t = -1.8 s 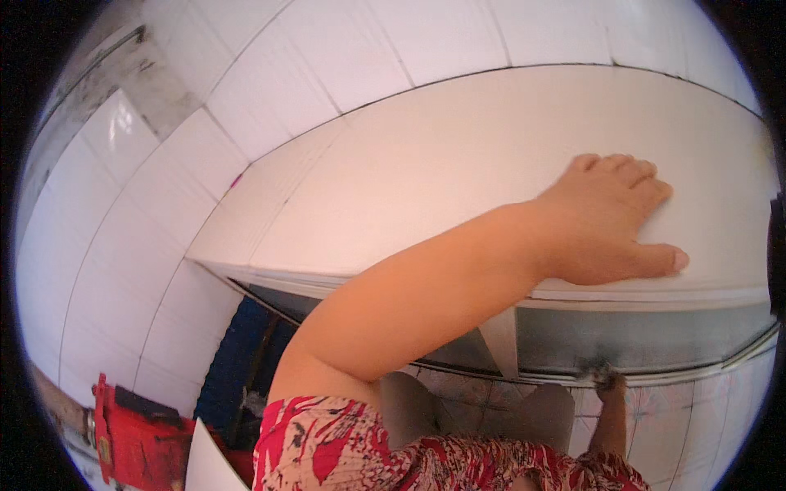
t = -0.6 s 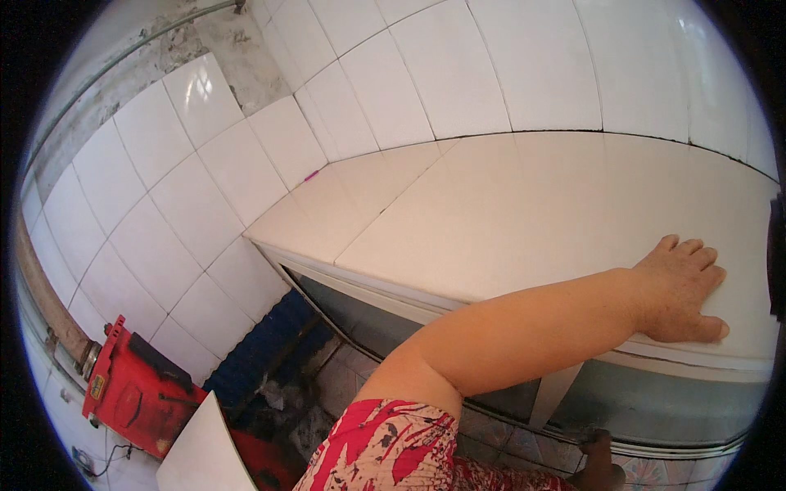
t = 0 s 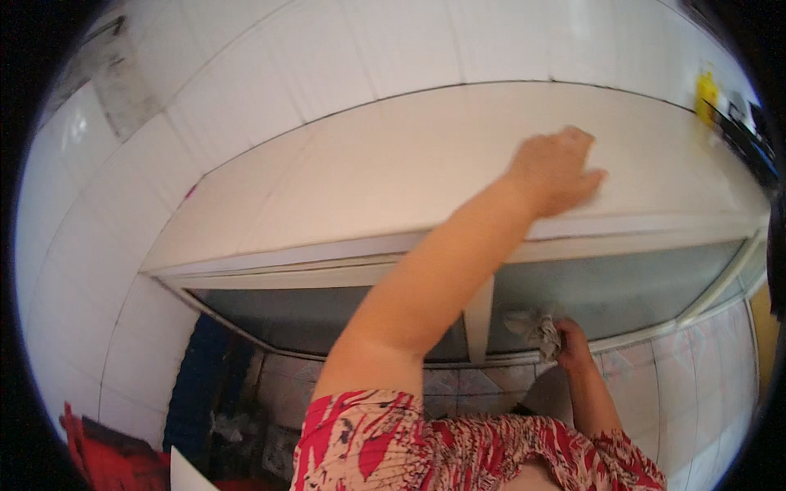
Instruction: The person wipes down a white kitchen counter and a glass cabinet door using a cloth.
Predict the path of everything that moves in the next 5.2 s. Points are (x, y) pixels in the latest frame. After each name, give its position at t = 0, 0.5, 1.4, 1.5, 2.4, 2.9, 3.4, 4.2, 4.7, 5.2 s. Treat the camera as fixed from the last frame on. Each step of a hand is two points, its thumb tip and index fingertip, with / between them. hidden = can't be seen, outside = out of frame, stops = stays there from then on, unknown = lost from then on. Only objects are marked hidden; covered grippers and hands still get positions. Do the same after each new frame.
gray cleaning cloth: (538, 331) (701, 243) (506, 168) (571, 166) (372, 163) (650, 143) (644, 129) (449, 150) (431, 195) (401, 166)
left hand: (600, 176)/(584, 143) (356, 222)/(346, 198) (346, 227)/(342, 206) (347, 230)/(341, 208) (371, 232)/(359, 207) (362, 233)/(354, 211) (360, 243)/(349, 221) (364, 226)/(353, 212) (379, 205)/(352, 167) (398, 177)/(393, 160)
right hand: (555, 322)/(547, 317) (693, 245)/(707, 229) (500, 221)/(493, 202) (575, 207)/(567, 185) (373, 203)/(366, 199) (653, 161)/(642, 147) (630, 142)/(625, 136) (441, 159)/(441, 144) (553, 207)/(560, 187) (569, 213)/(575, 186)

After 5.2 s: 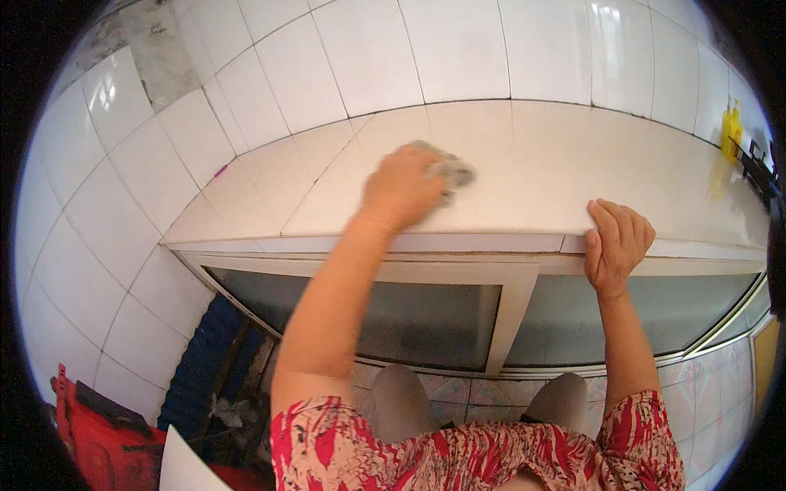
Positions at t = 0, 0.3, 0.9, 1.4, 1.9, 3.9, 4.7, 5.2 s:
gray cleaning cloth: (445, 171) (297, 193) (516, 185) (404, 152) (306, 185) (376, 188) (377, 166) (464, 185)
left hand: (442, 179)/(437, 164) (302, 198)/(293, 188) (545, 201)/(530, 174) (417, 160)/(412, 152) (310, 184)/(300, 180) unknown

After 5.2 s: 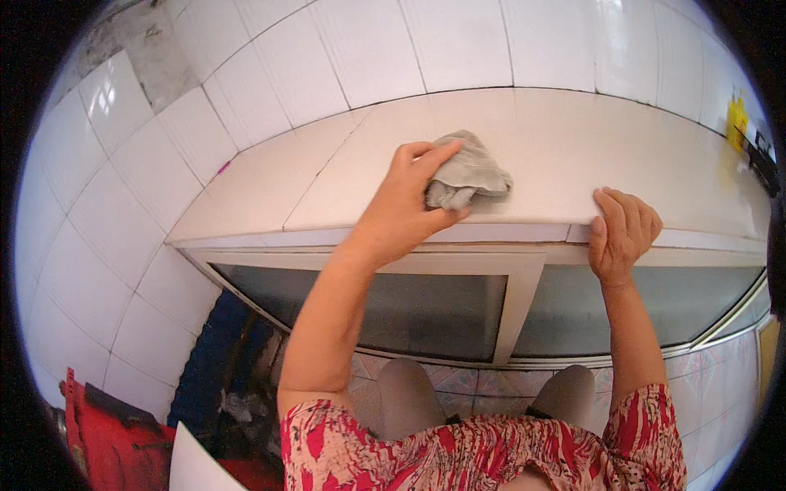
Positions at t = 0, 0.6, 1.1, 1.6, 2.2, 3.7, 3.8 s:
gray cleaning cloth: (465, 173) (422, 175) (446, 163) (275, 180) (450, 163) (389, 139) (417, 134)
left hand: (462, 197)/(460, 150) (387, 151)/(371, 152) (472, 195)/(463, 163) (281, 194)/(277, 181) (431, 119)/(433, 131) (408, 125)/(397, 128) (436, 119)/(426, 121)

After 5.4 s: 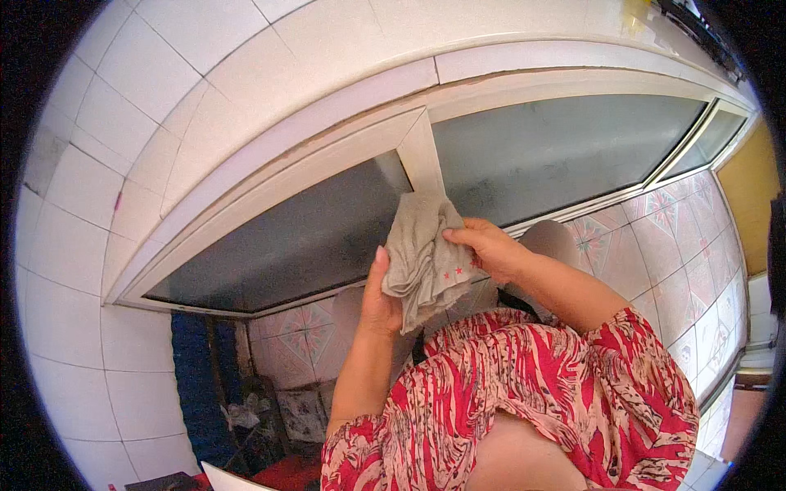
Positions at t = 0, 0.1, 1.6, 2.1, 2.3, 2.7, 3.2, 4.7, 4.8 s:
gray cleaning cloth: (426, 258) (427, 264) (493, 255) (494, 165) (551, 149) (660, 128) (570, 198) (541, 206) (491, 226)
left hand: (382, 246)/(412, 230) (386, 253)/(413, 237) (345, 218)/(342, 186) (392, 93)/(370, 54) (390, 118)/(355, 73) (373, 139)/(317, 99) (331, 138)/(258, 91) (414, 93)/(378, 53) (420, 80)/(389, 39)
right hand: (441, 228)/(430, 236) (445, 237)/(437, 242) (508, 208)/(491, 219) (520, 131)/(509, 129) (580, 120)/(573, 120) (643, 122)/(649, 124) (581, 173)/(581, 183) (509, 223)/(517, 217) (484, 238)/(492, 230)

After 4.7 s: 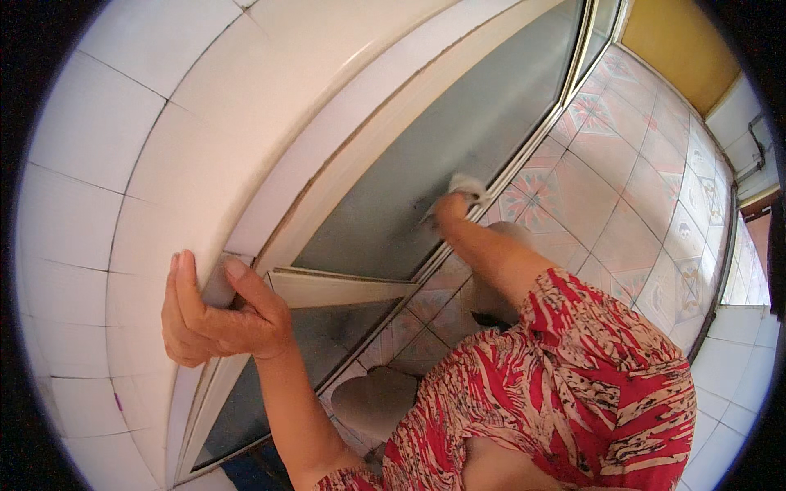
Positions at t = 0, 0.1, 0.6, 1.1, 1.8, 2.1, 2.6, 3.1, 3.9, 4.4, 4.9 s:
gray cleaning cloth: (459, 196) (424, 242) (490, 164) (449, 248) (444, 263) (441, 239) (390, 306) (391, 339) (384, 328) stops
left hand: (218, 260)/(173, 253) (212, 250)/(170, 240) (206, 288)/(163, 285) (201, 317)/(144, 315) (237, 311)/(187, 298) (229, 265)/(177, 255) (383, 338)/(369, 319) outside (236, 451)/(216, 437) (233, 441)/(211, 428) (229, 437)/(207, 423)
right hand: (438, 231)/(443, 220) (424, 257)/(428, 245) (481, 173)/(484, 166) (458, 244)/(455, 226) (429, 234)/(428, 239) (443, 224)/(435, 222) (408, 327)/(398, 320) (398, 347)/(393, 337) (393, 342)/(388, 330) stops

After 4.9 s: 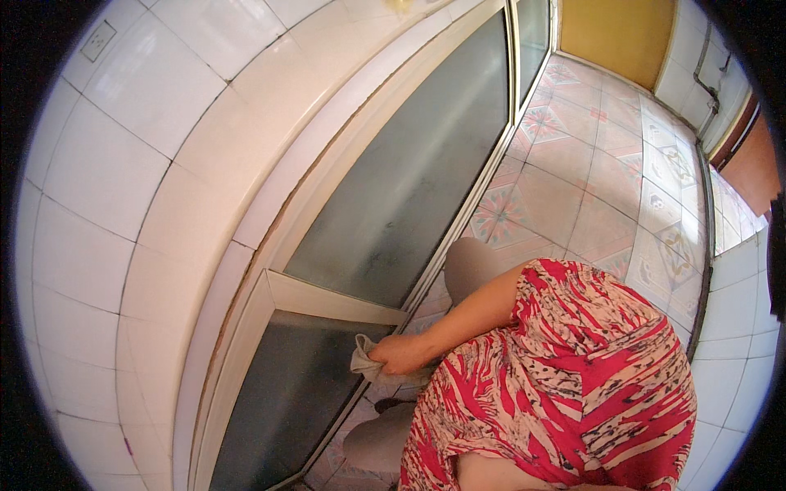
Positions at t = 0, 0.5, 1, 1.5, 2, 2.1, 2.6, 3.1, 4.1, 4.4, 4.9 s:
gray cleaning cloth: (373, 360) (372, 360) (373, 358) (328, 354) (325, 406) (305, 425) (245, 453) (298, 370) (299, 399) (268, 449) (280, 411)
left hand: (240, 468)/(219, 459) (239, 467)/(217, 459) (238, 467)/(214, 459) (300, 433)/(303, 402) (308, 433)/(301, 411) (296, 451)/(287, 429) (247, 464)/(241, 451) (311, 357)/(285, 372) (297, 394)/(295, 407) (262, 450)/(261, 451) (277, 392)/(272, 412)
right hand: (385, 374)/(380, 366) (385, 374)/(378, 366) (386, 372)/(379, 365) (338, 372)/(332, 364) (260, 333)/(248, 330) (255, 301)/(234, 306) (239, 303)/(167, 285) (249, 307)/(181, 280) (254, 278)/(195, 240) (257, 265)/(196, 219) (214, 377)/(150, 361)

